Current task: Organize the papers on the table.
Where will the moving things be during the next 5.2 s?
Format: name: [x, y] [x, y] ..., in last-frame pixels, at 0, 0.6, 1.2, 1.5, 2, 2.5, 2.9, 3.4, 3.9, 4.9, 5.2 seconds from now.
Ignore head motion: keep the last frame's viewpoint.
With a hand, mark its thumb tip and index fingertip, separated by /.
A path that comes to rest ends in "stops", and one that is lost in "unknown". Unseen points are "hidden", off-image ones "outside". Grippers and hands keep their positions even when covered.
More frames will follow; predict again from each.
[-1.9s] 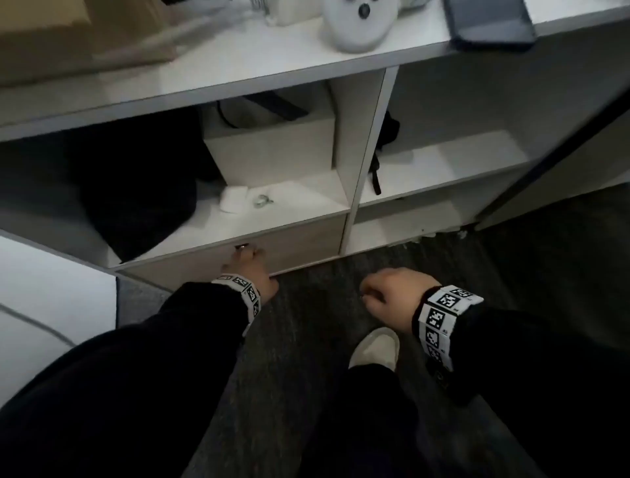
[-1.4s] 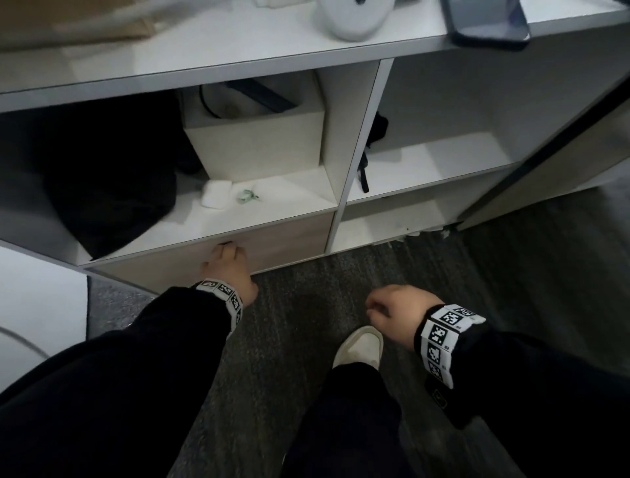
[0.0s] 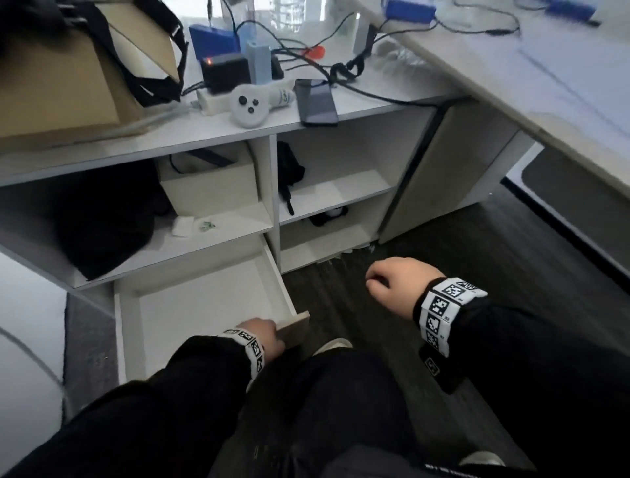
light wooden drawer: [202, 313] [287, 318] hidden hidden hidden hidden hidden hidden hidden hidden hidden
left hand: [283, 340]/[272, 337] [629, 349]/[616, 337] outside outside outside outside outside unknown
right hand: [368, 280]/[367, 282] outside unknown

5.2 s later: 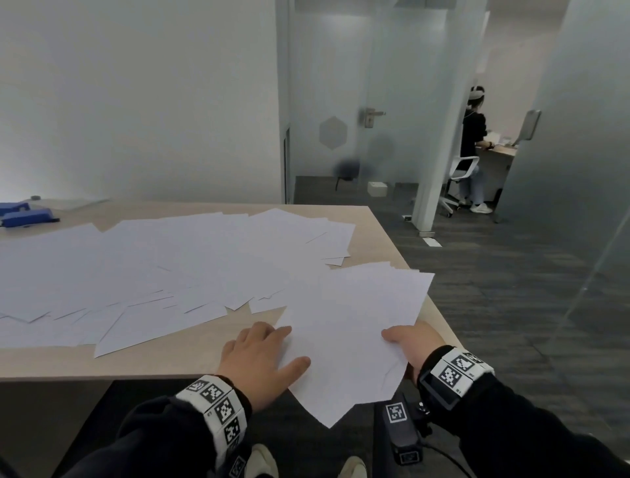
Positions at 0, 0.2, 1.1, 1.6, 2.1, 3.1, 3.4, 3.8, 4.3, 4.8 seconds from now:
bunch of white paper sheets: [346, 335] [352, 309] [352, 259] [375, 276] [391, 317] [334, 290] stops
bunch of white paper sheets: hidden hidden hidden hidden hidden hidden hidden [162, 309] [131, 315] [126, 336]
left hand: [306, 354]/[289, 321] [291, 316]/[264, 286] [306, 287]/[303, 272] [323, 306]/[331, 299] [348, 325]/[349, 313] [205, 282]/[210, 273] [183, 261]/[190, 257] [180, 262]/[187, 261] [149, 342]/[149, 323] [129, 378]/[148, 342]
right hand: [376, 333]/[378, 331] [389, 307]/[389, 300] [380, 277]/[390, 269] [425, 309]/[424, 286] [444, 322]/[437, 308] [274, 255]/[266, 251] [256, 240]/[249, 235] [231, 273]/[236, 278] [196, 317]/[217, 315] [153, 351]/[181, 325]

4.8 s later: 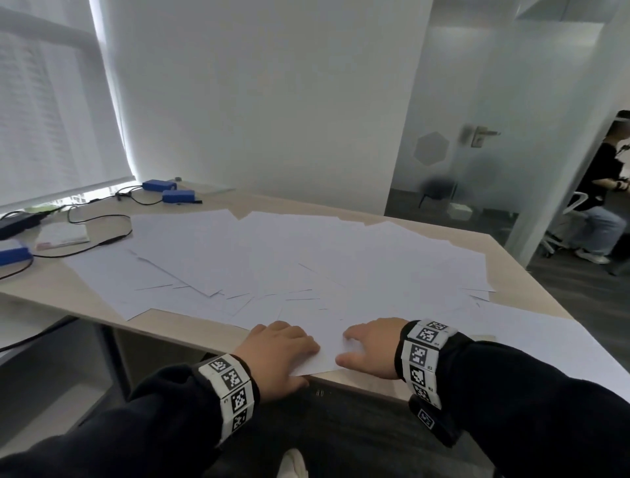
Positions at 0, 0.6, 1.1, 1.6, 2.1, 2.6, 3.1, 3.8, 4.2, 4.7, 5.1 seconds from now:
bunch of white paper sheets: [320, 337] [351, 341] [346, 326] [360, 299] [353, 311] [347, 288] [374, 255] [469, 289] [469, 294] [477, 260] [451, 271]
left hand: [311, 378]/[321, 344] [291, 361]/[318, 335] [313, 344]/[332, 333] [312, 307]/[310, 309] [327, 319]/[323, 325] [311, 284]/[300, 288] [359, 215]/[326, 227] [462, 348]/[424, 324] [426, 277]/[415, 283] [364, 234]/[354, 238] unknown
right hand: [335, 357]/[344, 333] [347, 404]/[339, 349] [361, 387]/[357, 339] [406, 303]/[402, 314] [366, 302]/[359, 310] [407, 286]/[396, 298] [452, 250]/[382, 302] [484, 315]/[475, 316] [500, 306]/[498, 303] [513, 266]/[515, 266] [483, 271]/[487, 271]

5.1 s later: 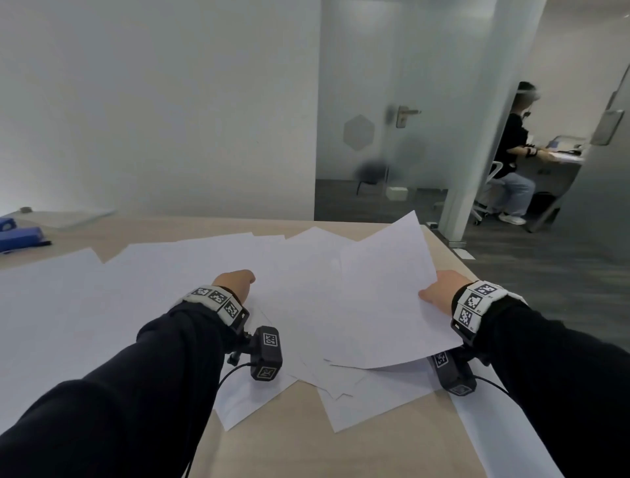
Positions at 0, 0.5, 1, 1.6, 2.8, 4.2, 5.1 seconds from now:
bunch of white paper sheets: [386, 301] [317, 310] [307, 326] [292, 338] [285, 361] [284, 285] [314, 309]
right hand: [424, 290]/[429, 287] [352, 304]/[369, 294] [334, 308]/[356, 285] [313, 328]/[329, 298] [317, 341]/[338, 309] [357, 320]/[357, 325] [381, 316]/[377, 304]

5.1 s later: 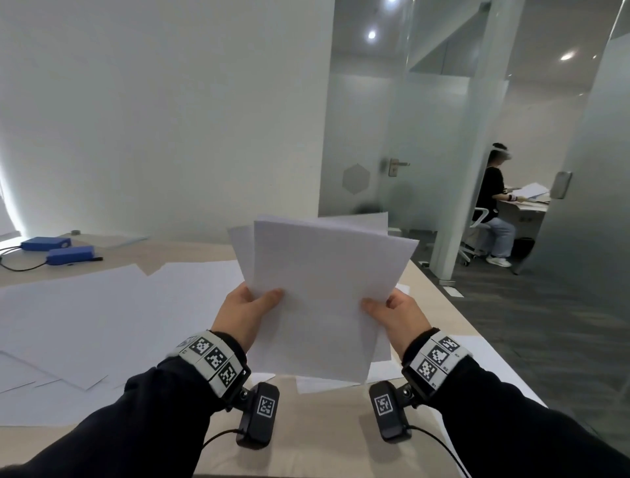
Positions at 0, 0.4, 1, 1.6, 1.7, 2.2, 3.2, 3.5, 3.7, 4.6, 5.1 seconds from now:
bunch of white paper sheets: [320, 296] [319, 303] [327, 308] [396, 320] [422, 343] [485, 396] [482, 382] stops
bunch of white paper sheets: hidden hidden hidden hidden hidden [316, 331] [316, 331] [316, 331] [308, 337] [308, 365] [309, 374]
left hand: [282, 293]/[279, 282] [285, 301]/[277, 280] [284, 317]/[286, 295] [355, 340]/[360, 318] [385, 361]/[382, 337] [452, 389]/[432, 373] [274, 344]/[280, 343] [264, 381]/[261, 364] [278, 409]/[260, 378] outside/[278, 402] outside/[287, 419]
right hand: [363, 302]/[360, 293] [356, 315]/[363, 298] [372, 338]/[366, 320] [464, 354]/[455, 326] [494, 371]/[482, 343] [563, 423]/[537, 401] [338, 368]/[333, 362] [324, 371]/[320, 360] [319, 387]/[330, 383] outside/[312, 418] outside/[325, 404]

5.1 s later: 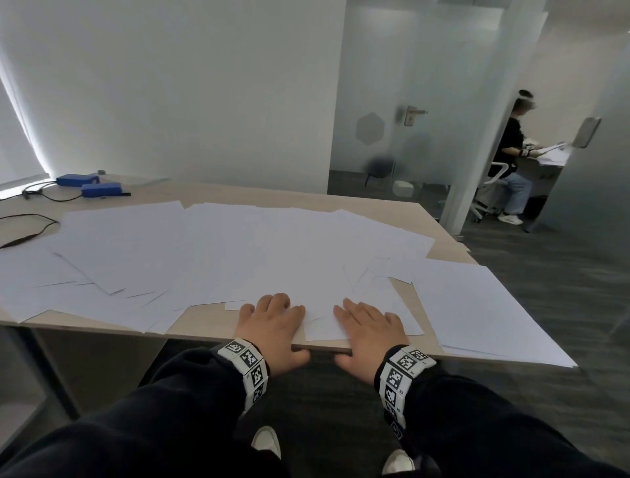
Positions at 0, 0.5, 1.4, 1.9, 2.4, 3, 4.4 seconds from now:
bunch of white paper sheets: [320, 298] [322, 301] [330, 300] [326, 295] [329, 301] [306, 291] [332, 267]
left hand: [309, 351]/[303, 311] [308, 350]/[306, 302] [285, 326]/[303, 318] [268, 287]/[264, 299] [269, 312]/[309, 293] [245, 298]/[249, 286] [289, 299]/[304, 295]
right hand: [333, 352]/[335, 302] [326, 352]/[342, 296] [399, 272]/[388, 287] [379, 300]/[388, 305] [355, 311]/[347, 303] [319, 382]/[314, 311] [422, 272]/[402, 298]

